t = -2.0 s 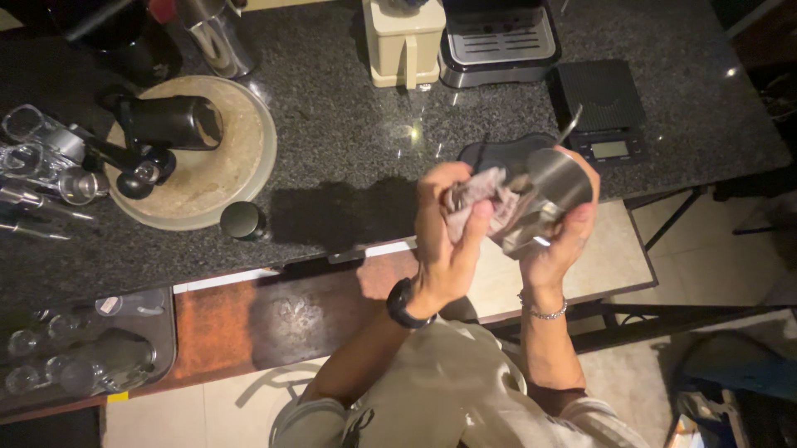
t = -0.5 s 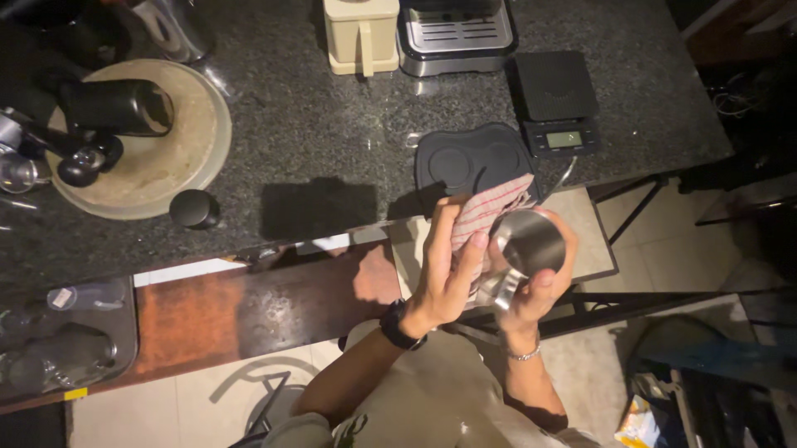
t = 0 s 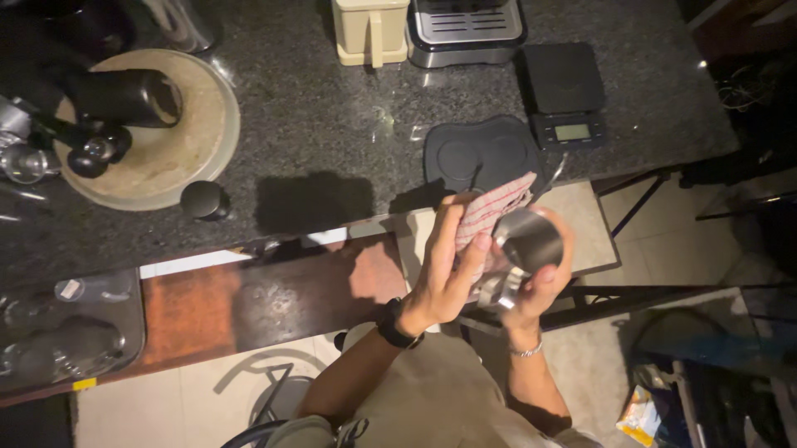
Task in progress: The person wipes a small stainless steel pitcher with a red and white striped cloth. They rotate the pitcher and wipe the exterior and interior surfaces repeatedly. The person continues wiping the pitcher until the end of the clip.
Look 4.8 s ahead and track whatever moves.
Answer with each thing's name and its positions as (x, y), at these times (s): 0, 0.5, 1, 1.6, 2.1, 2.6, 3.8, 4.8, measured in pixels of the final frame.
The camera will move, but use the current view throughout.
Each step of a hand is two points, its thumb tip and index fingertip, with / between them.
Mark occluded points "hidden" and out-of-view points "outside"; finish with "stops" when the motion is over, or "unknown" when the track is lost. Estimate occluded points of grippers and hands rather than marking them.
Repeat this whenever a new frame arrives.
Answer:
stainless steel gooseneck pitcher: (521, 249) (489, 255) (457, 265) (426, 279) (423, 273) (431, 252) (428, 207) (401, 223)
red and white striped cloth: (491, 213) (446, 233) (397, 259) (381, 259) (384, 249) (379, 226) (336, 216) (323, 197)
left hand: (484, 236)/(484, 201) (444, 260)/(440, 218) (396, 283)/(396, 236) (377, 287)/(369, 241) (379, 288)/(367, 241) (376, 269)/(364, 220) (335, 250)/(331, 178) (325, 230)/(292, 173)
right hand: (554, 270)/(539, 213) (525, 280)/(510, 213) (494, 292)/(484, 222) (459, 297)/(446, 232) (452, 284)/(432, 224) (469, 255)/(443, 200) (488, 236)/(466, 162) (455, 245)/(432, 179)

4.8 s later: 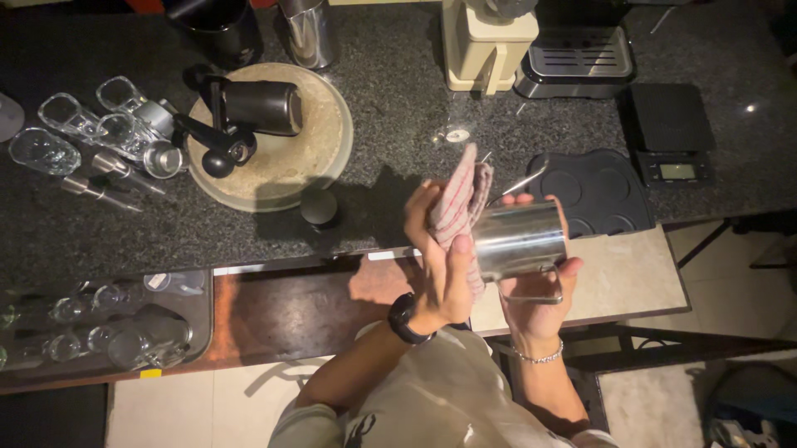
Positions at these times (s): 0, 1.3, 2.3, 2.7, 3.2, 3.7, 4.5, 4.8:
stainless steel gooseneck pitcher: (519, 239) (534, 228) (531, 245) (514, 249) (505, 240) (507, 246) (521, 249) (507, 258)
red and white striped cloth: (458, 209) (472, 234) (472, 223) (464, 212) (453, 216) (459, 211) (471, 221) (467, 210)
left hand: (459, 239)/(428, 185) (486, 267)/(462, 197) (475, 254)/(477, 192) (481, 217)/(489, 199) (444, 198)/(465, 183) (459, 203)/(463, 179) (478, 212)/(485, 189) (465, 201)/(473, 181)
right hand: (585, 263)/(549, 199) (603, 265)/(582, 191) (604, 268)/(577, 203) (559, 261)/(534, 191) (502, 259)/(530, 196) (494, 268)/(522, 209) (510, 272)/(546, 214) (478, 284)/(521, 225)

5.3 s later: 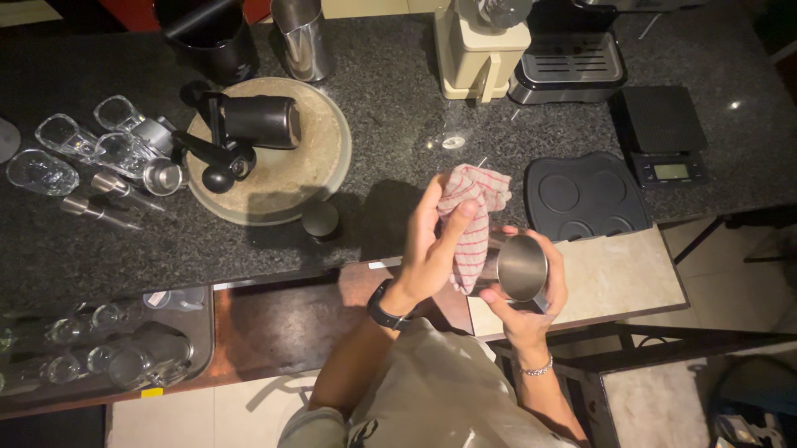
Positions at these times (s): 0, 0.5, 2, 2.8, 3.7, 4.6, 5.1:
stainless steel gooseneck pitcher: (513, 265) (509, 270) (509, 261) (527, 240) (516, 234) (520, 246) (513, 244)
red and white striped cloth: (473, 214) (474, 211) (470, 213) (480, 232) (482, 219) (513, 222) (501, 220)
left hand: (471, 204)/(477, 181) (470, 200)/(477, 177) (472, 205)/(473, 186) (484, 250)/(467, 204) (484, 239)/(476, 184) (508, 256)/(512, 216) (496, 250)/(492, 213)
right hand: (479, 291)/(531, 233) (467, 294)/(525, 238) (478, 290)/(525, 228) (511, 267)/(552, 213) (540, 283)/(531, 201) (550, 264)/(542, 195) (531, 266)/(528, 199)

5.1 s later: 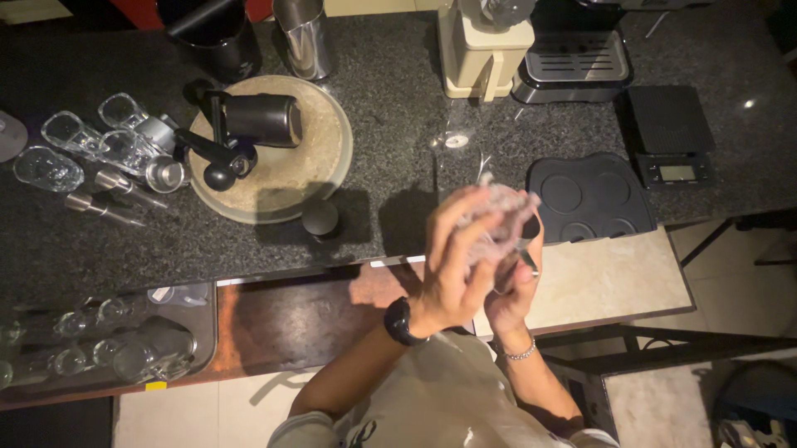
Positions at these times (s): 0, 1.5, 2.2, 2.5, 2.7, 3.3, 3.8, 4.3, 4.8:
stainless steel gooseneck pitcher: (513, 245) (529, 232) (521, 246) (527, 248) (512, 259) (507, 265) (525, 273) (520, 260) (529, 265)
red and white striped cloth: (501, 221) (489, 251) (465, 280) (472, 292) (453, 283) (448, 263) (454, 277) (456, 271) (480, 287)
left hand: (495, 251)/(492, 214) (488, 278)/(482, 237) (465, 302)/(454, 246) (474, 310)/(461, 249) (448, 293)/(452, 236) (463, 280)/(443, 223) (447, 257)/(469, 222) (461, 282)/(453, 220) (472, 291)/(478, 241)
right hand: (531, 267)/(529, 200) (547, 286)/(560, 198) (526, 287)/(526, 259) (526, 287)/(526, 271) (505, 309)/(544, 239) (511, 301)/(556, 235) (545, 300)/(580, 229) (550, 275)/(586, 207) (520, 270)/(562, 219)

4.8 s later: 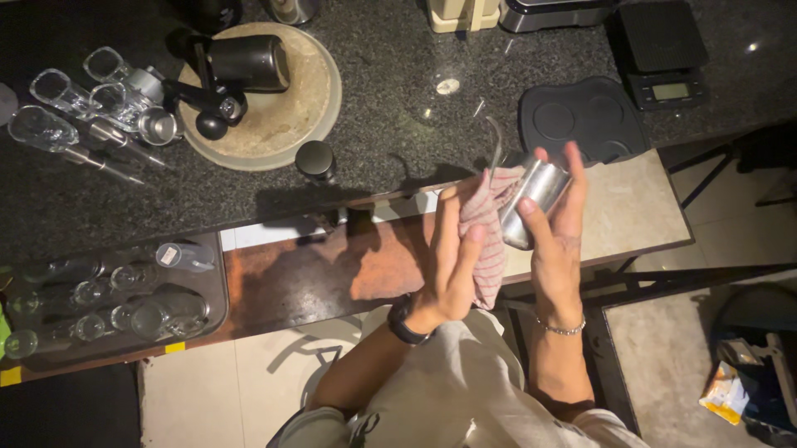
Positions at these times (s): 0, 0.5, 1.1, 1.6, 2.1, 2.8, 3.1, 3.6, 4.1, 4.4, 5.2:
stainless steel gooseneck pitcher: (533, 202) (533, 218) (544, 199) (536, 221) (520, 230) (558, 211) (565, 221) (578, 222) (600, 212) (595, 224) (599, 208)
red and white striped cloth: (483, 224) (479, 214) (508, 222) (510, 222) (496, 218) (543, 229) (558, 206) (569, 210) (595, 214) (605, 199) (620, 172)
left hand: (475, 227)/(480, 178) (466, 212)/(469, 175) (504, 232)/(499, 181) (506, 240)/(500, 187) (486, 242)/(479, 194) (540, 256)/(535, 206) (550, 230)/(544, 182) (562, 233)/(555, 183) (588, 243)/(582, 193) (596, 229)/(590, 179) (605, 211)/(615, 163)
right hand: (524, 205)/(566, 153) (539, 232)/(556, 168) (566, 204)/(553, 150) (562, 220)/(538, 173) (535, 229)/(515, 191) (597, 212)/(570, 171) (581, 220)/(563, 183) (597, 215)/(570, 181) (631, 214)/(604, 175) (618, 216)/(591, 182) (632, 193)/(609, 158)

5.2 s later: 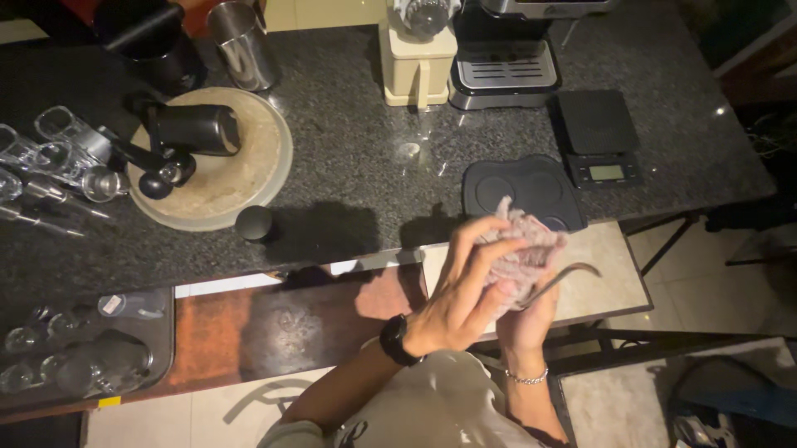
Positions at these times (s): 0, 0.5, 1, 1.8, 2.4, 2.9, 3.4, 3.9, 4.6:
stainless steel gooseneck pitcher: (526, 274) (494, 256) (488, 248) (480, 255) (485, 214) (481, 209) (483, 206) (494, 213) (490, 214)
red and white striped cloth: (521, 249) (477, 221) (466, 218) (470, 206) (461, 202) (460, 210) (463, 217) (470, 224) (466, 227)
left hand: (508, 286)/(515, 240) (461, 252)/(459, 205) (456, 248)/(450, 202) (456, 240)/(452, 191) (448, 214)/(458, 186) (460, 224)/(453, 206) (467, 225)/(465, 210) (469, 239)/(466, 213) (469, 247)/(462, 222)
right hand: (552, 263)/(536, 226) (508, 249)/(498, 210) (504, 237)/(488, 198) (490, 252)/(494, 191) (450, 239)/(504, 187) (441, 227)/(493, 198) (446, 216)/(515, 195) (462, 215)/(526, 213) (455, 225)/(523, 209)

